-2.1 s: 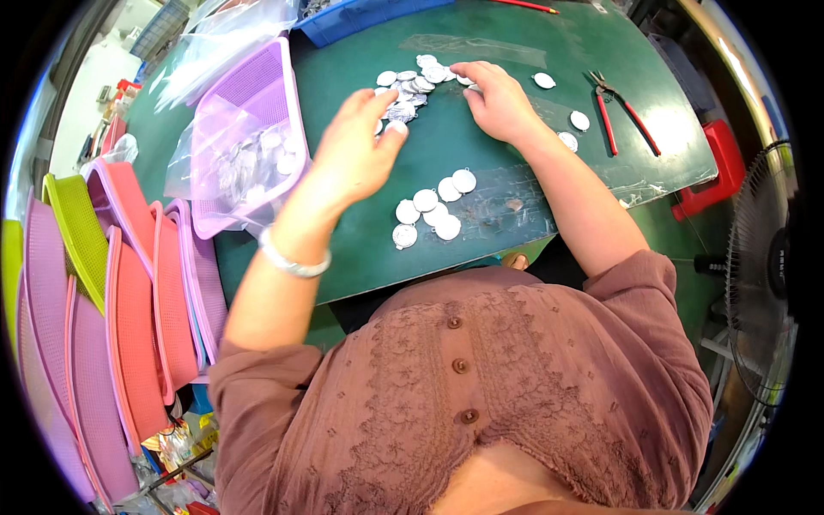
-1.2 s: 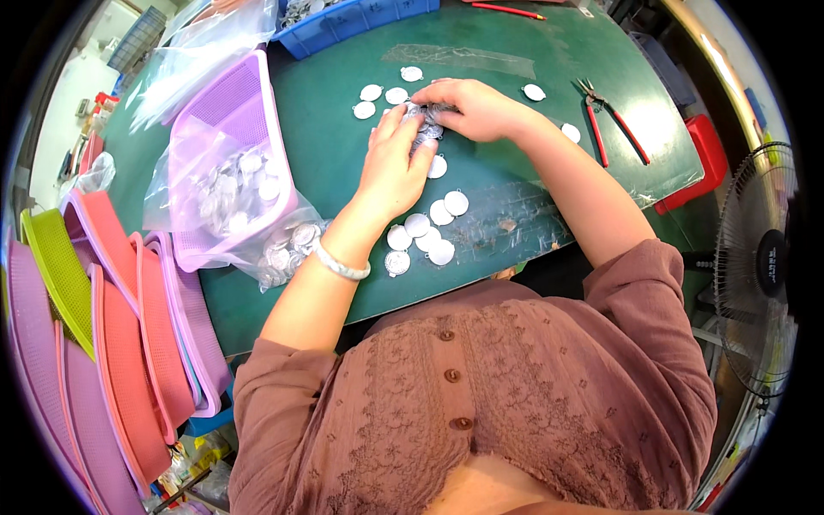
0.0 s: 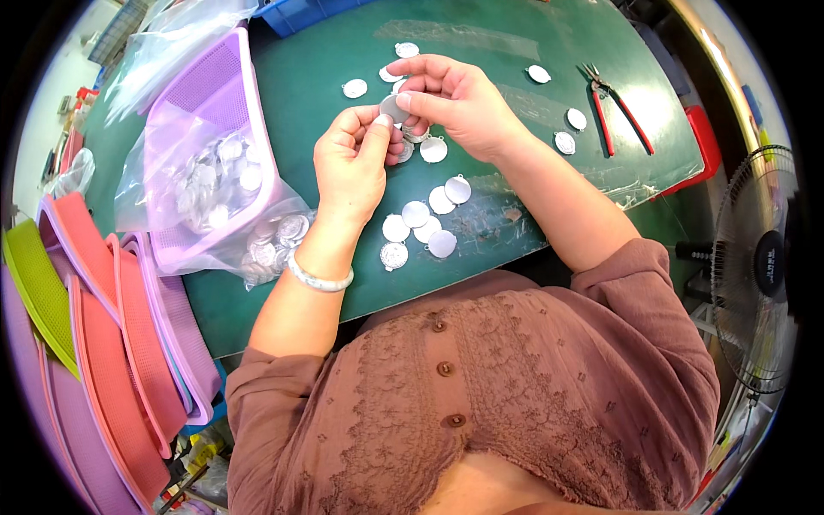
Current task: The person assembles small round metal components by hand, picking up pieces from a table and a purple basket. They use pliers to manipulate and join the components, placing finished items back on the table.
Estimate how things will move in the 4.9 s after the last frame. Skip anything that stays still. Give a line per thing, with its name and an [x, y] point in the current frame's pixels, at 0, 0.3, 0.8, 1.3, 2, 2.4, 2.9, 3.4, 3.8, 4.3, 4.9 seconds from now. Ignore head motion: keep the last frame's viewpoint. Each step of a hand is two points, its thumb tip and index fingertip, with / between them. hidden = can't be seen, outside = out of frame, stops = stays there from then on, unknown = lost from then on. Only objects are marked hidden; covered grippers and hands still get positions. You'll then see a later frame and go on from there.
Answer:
round silver medallion: [394, 108] [396, 110] [393, 115] [386, 122] [390, 110] [388, 105] [389, 113] [397, 117] [397, 120] [405, 113] [547, 42]
left hand: [382, 117]/[391, 114] [383, 117]/[391, 114] [372, 114]/[380, 117] [395, 118]/[387, 119] [384, 119]/[384, 107] [371, 113]/[378, 95] [373, 117]/[382, 94] [377, 117]/[380, 104] [378, 118]/[381, 107] [370, 119]/[377, 113] [373, 120]/[381, 116]
right hand: [406, 101]/[391, 77] [411, 104]/[390, 80] [410, 107]/[394, 86] [410, 116]/[387, 94] [412, 107]/[393, 83] [410, 110]/[393, 72] [406, 118]/[388, 73] [407, 121]/[388, 73] [406, 123]/[387, 76] [409, 113]/[392, 79] [551, 40]/[533, 13]

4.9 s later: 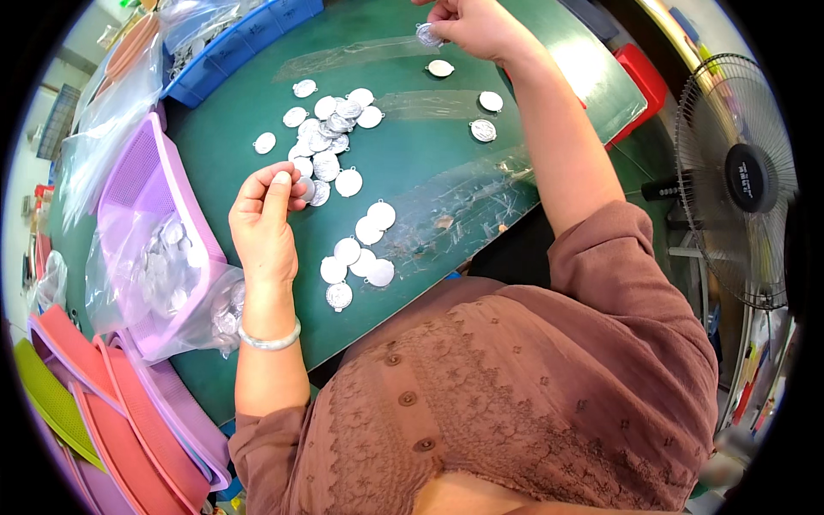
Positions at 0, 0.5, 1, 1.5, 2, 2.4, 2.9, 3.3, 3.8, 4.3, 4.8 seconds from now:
round silver medallion: [430, 35] [438, 62] stops
round silver medallion: [349, 183] [349, 183] [349, 183] [349, 183] [349, 183] [349, 183] [350, 182] [328, 179] [319, 178] stops
right hand: [441, 29]/[417, 7] [445, 57]/[422, 37] [443, 53]/[425, 34] [499, 65]/[482, 46] [507, 90]/[489, 67] [426, 120]/[398, 94] [361, 184]/[325, 146] [347, 179]/[307, 134] [334, 159]/[309, 125] [337, 162]/[315, 133] [340, 160]/[316, 132]

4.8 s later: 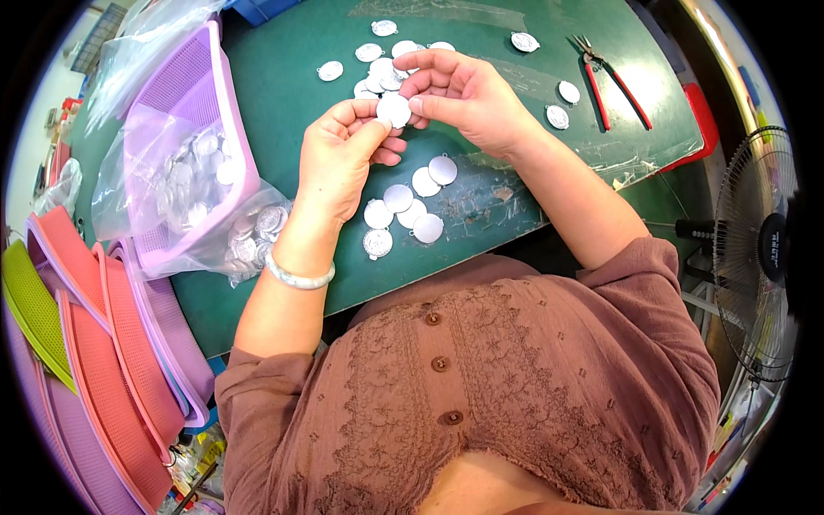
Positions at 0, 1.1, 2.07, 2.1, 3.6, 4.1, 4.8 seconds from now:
round silver medallion: [393, 111] [352, 129] [366, 138] [366, 138] [361, 140] [363, 142] hidden
round silver medallion: hidden [394, 105] [387, 102] [387, 102] [358, 123] hidden hidden
round silver medallion: hidden hidden hidden hidden [418, 80] [409, 90] [394, 112]
left hand: [387, 117]/[391, 110] [348, 107]/[367, 101] [371, 108]/[378, 108] [370, 107]/[379, 107] [364, 117]/[370, 103] [371, 110]/[376, 102] [385, 113]/[385, 118]
right hand: [416, 102]/[395, 68] [413, 110]/[383, 76] [411, 102]/[393, 52] [411, 103]/[392, 53] [422, 84]/[396, 55] [417, 72]/[409, 43] [411, 92]/[394, 64]

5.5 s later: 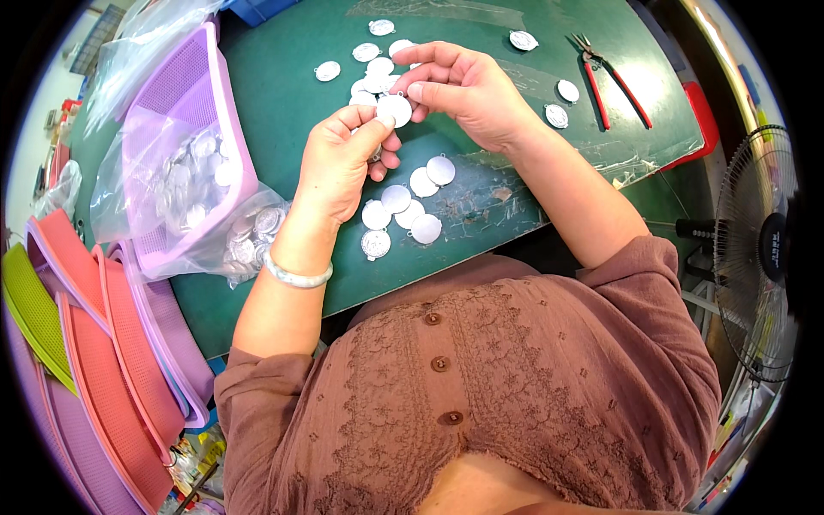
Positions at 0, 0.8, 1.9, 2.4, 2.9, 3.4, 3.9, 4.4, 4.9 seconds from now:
round silver medallion: [394, 111] [382, 109] [389, 120] [392, 116] [391, 118] [391, 124] [374, 141] [370, 152] [371, 149]
round silver medallion: hidden hidden hidden hidden hidden [437, 56] [426, 83] [419, 84] [397, 102]
left hand: [389, 117]/[392, 122] [378, 115]/[369, 97] [393, 120]/[388, 114] [390, 121]/[380, 101] [399, 124]/[377, 97] [393, 124]/[388, 106] stops
right hand: [413, 90]/[396, 63] [411, 106]/[387, 55] [411, 113]/[387, 63] [412, 111]/[386, 59] [409, 112]/[386, 62] [437, 69]/[422, 36] [439, 82]/[409, 52] [427, 82]/[411, 49] [416, 97]/[394, 67]

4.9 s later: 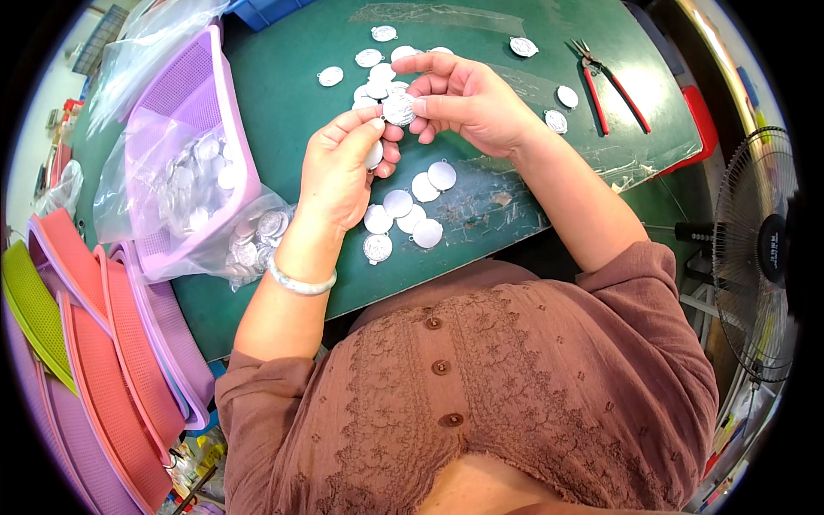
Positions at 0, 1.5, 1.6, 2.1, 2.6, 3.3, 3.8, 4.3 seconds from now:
round silver medallion: [399, 108] [368, 135] [372, 142] [372, 150] [372, 152] [371, 155] [364, 144] hidden
round silver medallion: hidden hidden [446, 71] [420, 92] [402, 111] [400, 107] [390, 110] [392, 112]
left hand: [378, 119]/[389, 113] [370, 119]/[375, 115] [371, 120]/[376, 117] [380, 121]/[385, 115] [396, 124]/[397, 128] [378, 115]/[387, 128] [365, 111]/[377, 114] [387, 121]/[383, 114]
right hand: [418, 103]/[397, 73] [440, 72]/[421, 44] [438, 75]/[419, 46] [427, 88]/[412, 62] [409, 108]/[390, 76] [414, 108]/[394, 74] [412, 119]/[389, 70] [408, 124]/[390, 71]

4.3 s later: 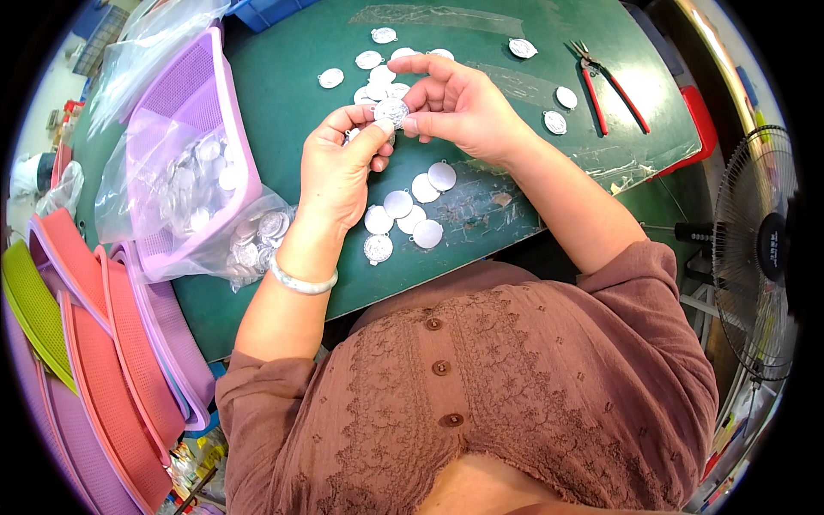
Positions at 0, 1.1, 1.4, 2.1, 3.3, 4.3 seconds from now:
round silver medallion: [391, 113] [365, 120] [369, 133] hidden hidden hidden
round silver medallion: hidden [417, 96] [415, 91] [392, 106] [373, 125] hidden
left hand: [387, 123]/[383, 115] [375, 116]/[385, 117] [383, 123]/[389, 117] [377, 114]/[375, 122] [371, 113]/[373, 112] [386, 123]/[385, 120]
right hand: [408, 125]/[389, 73] [413, 101]/[400, 70] [416, 85]/[401, 64] [412, 103]/[392, 80] [423, 96]/[403, 63] [417, 106]/[400, 70]

